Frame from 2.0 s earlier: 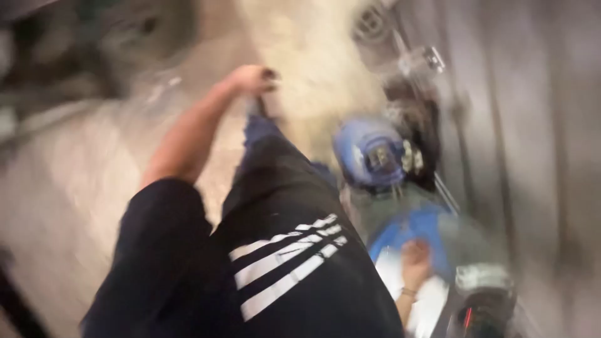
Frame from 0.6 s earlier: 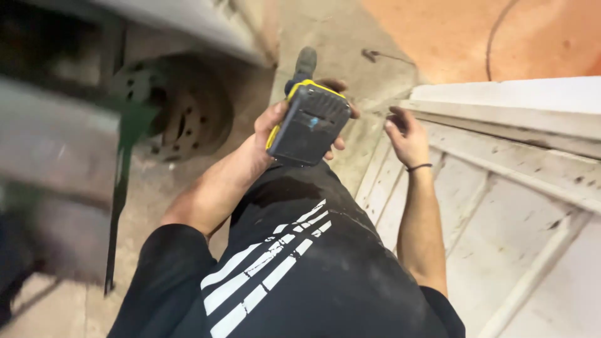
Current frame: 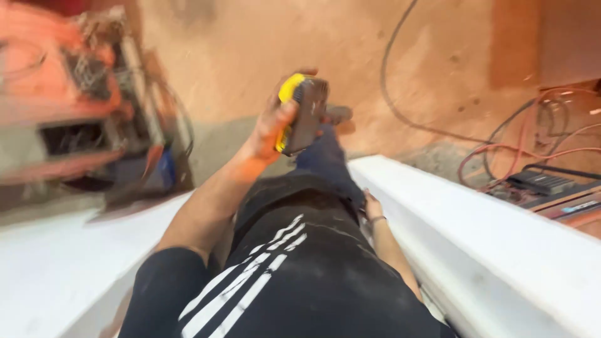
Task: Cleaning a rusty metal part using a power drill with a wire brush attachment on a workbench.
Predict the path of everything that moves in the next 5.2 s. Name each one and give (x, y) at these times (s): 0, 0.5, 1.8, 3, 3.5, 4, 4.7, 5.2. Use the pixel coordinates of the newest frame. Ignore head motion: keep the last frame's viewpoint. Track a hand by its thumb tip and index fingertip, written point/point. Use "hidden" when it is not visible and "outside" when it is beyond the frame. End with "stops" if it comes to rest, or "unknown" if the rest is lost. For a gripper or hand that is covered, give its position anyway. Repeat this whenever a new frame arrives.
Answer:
yellow and black drill battery: (301, 115) hidden outside outside outside outside outside outside
left hand: (290, 106)/(311, 71) outside outside outside outside outside outside outside
right hand: (365, 188)/(358, 192) outside outside outside outside outside outside outside

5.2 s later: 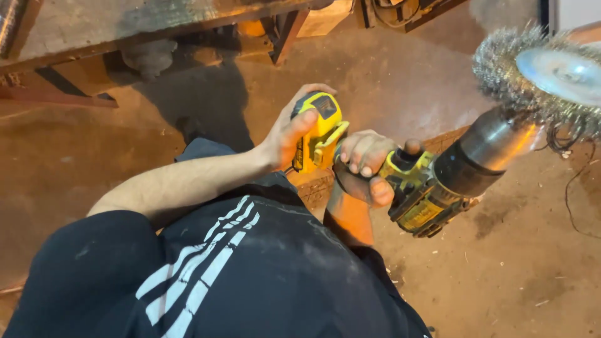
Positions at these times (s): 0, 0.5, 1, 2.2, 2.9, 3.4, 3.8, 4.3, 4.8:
yellow and black drill battery: (316, 127) (310, 121) (302, 128) (338, 47) (330, 43) (336, 45) (336, 38) (343, 40) (350, 48)
cordless drill with wire brush wheel: (441, 183) (433, 169) (383, 157) (278, 59) (269, 61) (275, 61) (276, 57) (285, 57) (291, 61)
left hand: (314, 114)/(329, 90) (305, 122)/(325, 84) (296, 134)/(315, 99) (283, 30)/(277, 25) (267, 28)/(261, 24) (274, 29)/(268, 23) (273, 20)/(269, 23) (286, 20)/(281, 23) (292, 27)/(287, 27)
right hand: (376, 183)/(414, 141) (374, 173)/(406, 123) (339, 200)/(356, 164) (298, 65)/(299, 59) (291, 65)/(287, 54) (295, 71)/(292, 52) (297, 67)/(293, 51) (303, 64)/(304, 51) (307, 73)/(307, 54)

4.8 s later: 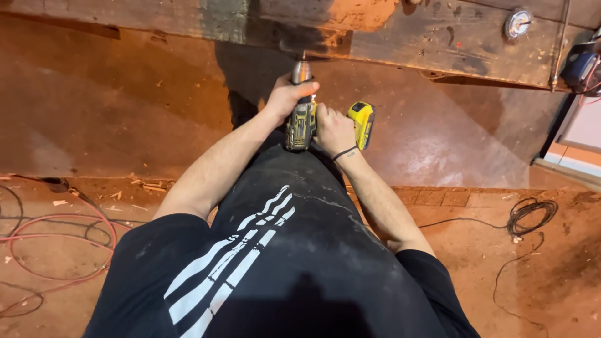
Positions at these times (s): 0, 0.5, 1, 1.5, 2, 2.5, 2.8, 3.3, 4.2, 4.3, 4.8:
yellow and black drill battery: (362, 125) (372, 111) (361, 101) (380, 108) (377, 118) (363, 100) (349, 96) (356, 110) (348, 109) (347, 110) (367, 118)
cordless drill with wire brush wheel: (301, 113) (314, 101) (307, 97) (324, 104) (328, 108) (309, 97) (291, 98) (300, 102) (291, 105) (289, 106) (311, 107)
left hand: (315, 85)/(311, 78) (326, 79)/(320, 78) (307, 77)/(303, 72) (330, 91)/(324, 85) (339, 96)/(332, 86) (315, 79)/(308, 72) (293, 70)/(287, 67) (311, 76)/(304, 72) (302, 80)/(295, 75) (299, 83)/(293, 77) (327, 78)/(321, 78)
right hand: (313, 128)/(320, 112) (328, 106)/(330, 97) (317, 101)/(317, 88) (332, 112)/(336, 97) (332, 119)/(339, 102) (319, 102)/(320, 86) (304, 104)/(306, 87) (310, 113)/(317, 97) (304, 122)/(310, 108) (304, 115)/(309, 99) (322, 116)/(328, 95)

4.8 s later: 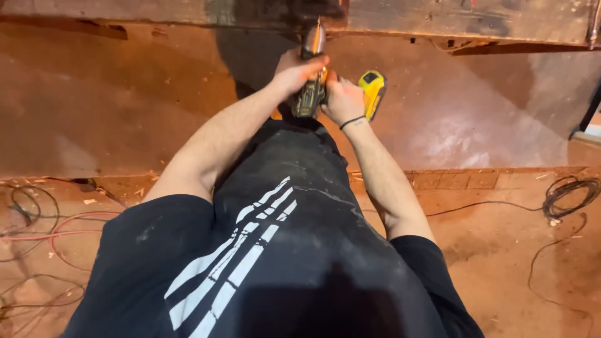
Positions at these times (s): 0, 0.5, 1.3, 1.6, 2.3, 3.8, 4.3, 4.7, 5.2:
yellow and black drill battery: (373, 93) (381, 99) outside outside outside stops
cordless drill with wire brush wheel: (311, 84) (319, 101) outside outside outside stops
left hand: (329, 54)/(323, 55) (329, 73)/(318, 84) outside outside outside unknown
right hand: (327, 96)/(332, 73) (334, 103)/(338, 87) outside outside outside outside unknown

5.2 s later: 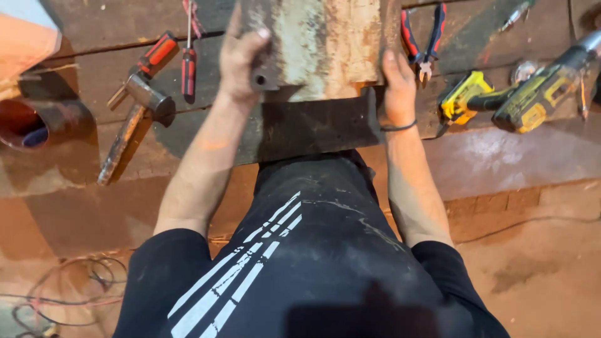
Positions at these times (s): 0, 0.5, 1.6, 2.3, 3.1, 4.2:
rusty grey cylindrical motor housing: (321, 45) (316, 76) (322, 86) (295, 86) (294, 88) (322, 90)
hammer with metal pipe handle: (130, 130) (130, 130) (201, 148) (212, 117) (212, 117) (175, 126)
flat metal scraper with brown handle: (380, 25) (380, 25) (380, 25) (380, 25) (380, 25) (387, 89)
left hand: (262, 33)/outside (260, 102)/(259, 71) (195, 160)/(187, 143) (160, 73)/(148, 61) (164, 71)/(146, 49) (220, 127)/(216, 114)
right hand: (391, 53)/(378, 43) (392, 111)/(383, 102) (384, 113)/(380, 100) (360, 116)/(369, 98) (394, 107)/(377, 95) (413, 107)/(413, 85)

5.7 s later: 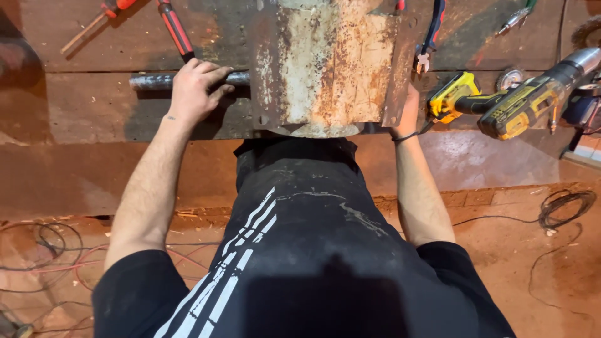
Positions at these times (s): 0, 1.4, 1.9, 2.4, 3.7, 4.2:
yellow and black drill battery: (452, 97) (434, 123) (437, 138) (440, 159) (466, 158) (473, 139)
cordless drill with wire brush wheel: (526, 103) (484, 164) (376, 165) (382, 174) (413, 166) (416, 148)
left hand: (231, 91)/(228, 71) (448, 221)/(474, 208) (413, 193)/(394, 177) (420, 191)/(405, 179) (431, 164)/(410, 158) (426, 146)/(413, 143)
right hand: (388, 87)/(386, 80) (445, 129)/(444, 122) (409, 152)/(406, 138) (383, 178)/(386, 162) (394, 168)/(395, 149) (399, 146)/(407, 111)

